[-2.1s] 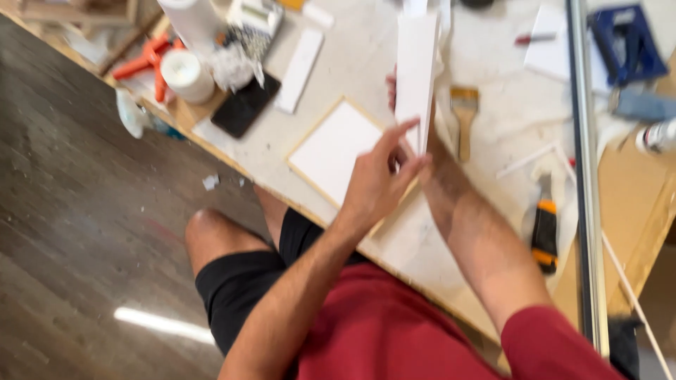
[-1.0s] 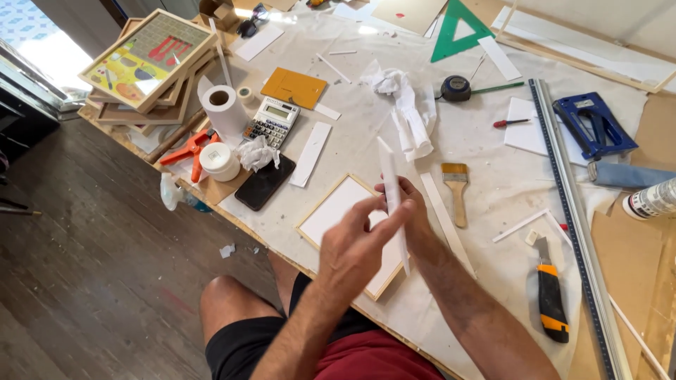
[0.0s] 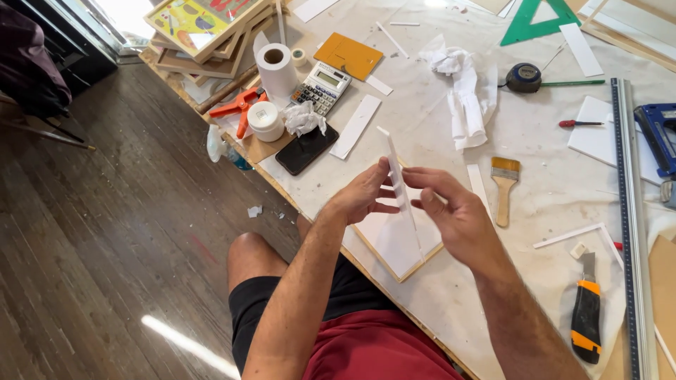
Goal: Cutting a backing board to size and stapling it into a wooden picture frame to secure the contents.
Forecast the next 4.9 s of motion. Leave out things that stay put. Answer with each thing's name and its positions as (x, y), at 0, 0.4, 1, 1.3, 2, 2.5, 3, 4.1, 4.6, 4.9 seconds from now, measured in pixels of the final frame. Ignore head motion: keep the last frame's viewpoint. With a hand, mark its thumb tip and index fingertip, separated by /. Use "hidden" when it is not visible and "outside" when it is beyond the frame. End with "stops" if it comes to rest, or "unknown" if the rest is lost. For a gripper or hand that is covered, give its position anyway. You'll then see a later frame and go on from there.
white backing board: (399, 190) (398, 191) (402, 213) (397, 212) (397, 209) (397, 209) (396, 207) (409, 234) stops
blue staple gun: (659, 137) (659, 137) (659, 137) (659, 137) (659, 137) (659, 137) (659, 137) (659, 137) (636, 153) (622, 162)
left hand: (385, 152)/(404, 167) (386, 149)/(400, 167) (365, 186)/(356, 171) (354, 184)/(347, 171) (347, 205)/(338, 191) (350, 209)/(340, 195) (347, 211)/(341, 189) (362, 231)/(352, 218) (354, 214)/(353, 214) (353, 215)/(351, 213)
right hand: (417, 186)/(398, 174) (421, 177)/(396, 172) (446, 248)/(444, 242) (446, 251)/(448, 254) (446, 235)/(453, 217) (449, 232)/(454, 216) (449, 228)/(451, 214) (625, 178)/(646, 173) unknown

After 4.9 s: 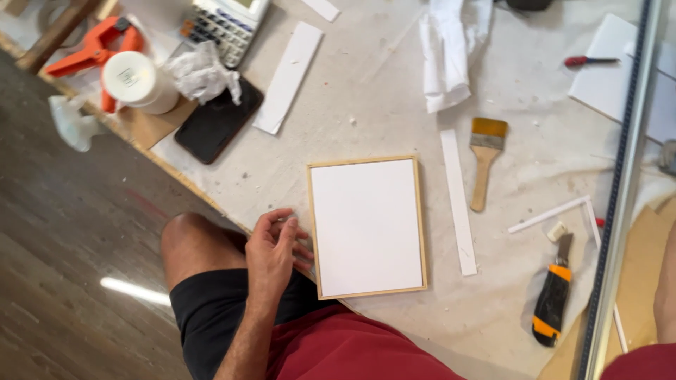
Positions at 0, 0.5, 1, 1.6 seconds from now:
blue staple gun: (646, 169) (610, 190) (573, 174) (554, 247)
left hand: (291, 220)/(290, 212) (293, 230)/(295, 225) (289, 233)/(291, 226) (276, 238)/(278, 233)

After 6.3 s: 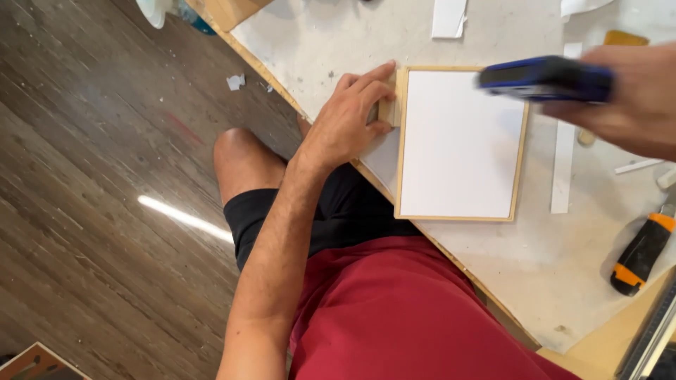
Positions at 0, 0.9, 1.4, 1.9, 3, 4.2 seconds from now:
blue staple gun: (544, 81) (457, 84) (481, 90) (508, 97) (454, 200) (449, 198)
small wooden block: (390, 102) (394, 89) (400, 80) (389, 124) (392, 182) (394, 181)
left hand: (385, 127)/(390, 102) (415, 111)/(390, 89) (418, 102)/(394, 84) (385, 154)/(385, 115) (394, 211)/(395, 179) (392, 208)/(397, 177)
right hand: (549, 108)/(578, 98) (463, 107)/(487, 94) unknown

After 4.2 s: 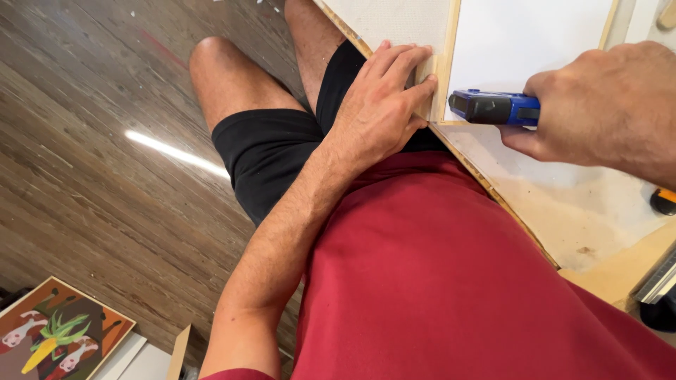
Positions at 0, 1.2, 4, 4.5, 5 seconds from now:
blue staple gun: (494, 108) hidden hidden hidden outside
small wooden block: (428, 87) outside hidden hidden (617, 5)
left hand: (421, 123)/(433, 81) (672, 66)/outside unknown
right hand: (504, 135)/(557, 121) outside unknown

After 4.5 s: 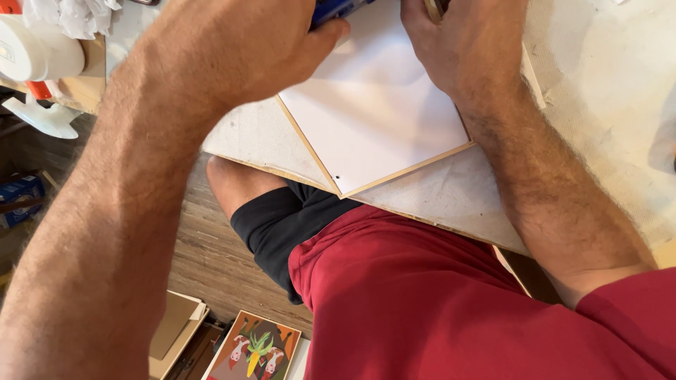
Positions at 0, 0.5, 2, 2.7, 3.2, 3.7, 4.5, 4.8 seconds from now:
blue staple gun: hidden (334, 45) (435, 154) (443, 151) (308, 223) (301, 204) (399, 138) (379, 138)
small wooden block: hidden (434, 22) (464, 99) (468, 100) (357, 85) (198, 63) (223, 61) (210, 85)

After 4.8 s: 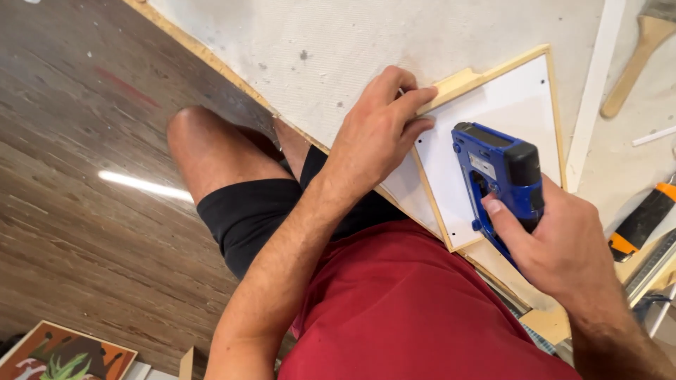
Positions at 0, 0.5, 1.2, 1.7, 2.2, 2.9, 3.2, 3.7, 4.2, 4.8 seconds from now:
blue staple gun: (499, 185) (480, 176) (487, 177) (568, 172) (551, 152) (550, 145) (556, 143) (557, 153) (593, 193) (613, 164)
small wooden block: (449, 87) (433, 78) (428, 86) (452, 83) (519, 57) (508, 48) (509, 43) (505, 64) (432, 223) (412, 237)
left hand: (431, 121)/(431, 89) (429, 126)/(431, 92) (426, 118)/(427, 96) (423, 103)/(425, 89) (487, 94)/(498, 52) (487, 91)/(492, 67) (479, 78)/(483, 76) (483, 72)/(484, 65) (424, 200)/(426, 190) (395, 210)/(385, 218)
right hand: (492, 202)/(511, 203) (472, 191)/(494, 186) (478, 181)/(510, 194) (553, 181)/(562, 176) (549, 166)/(567, 169) (543, 156)/(571, 161) (546, 148)/(566, 161) (552, 153)/(565, 158) (622, 170)/(583, 146) (654, 153)/(602, 132)

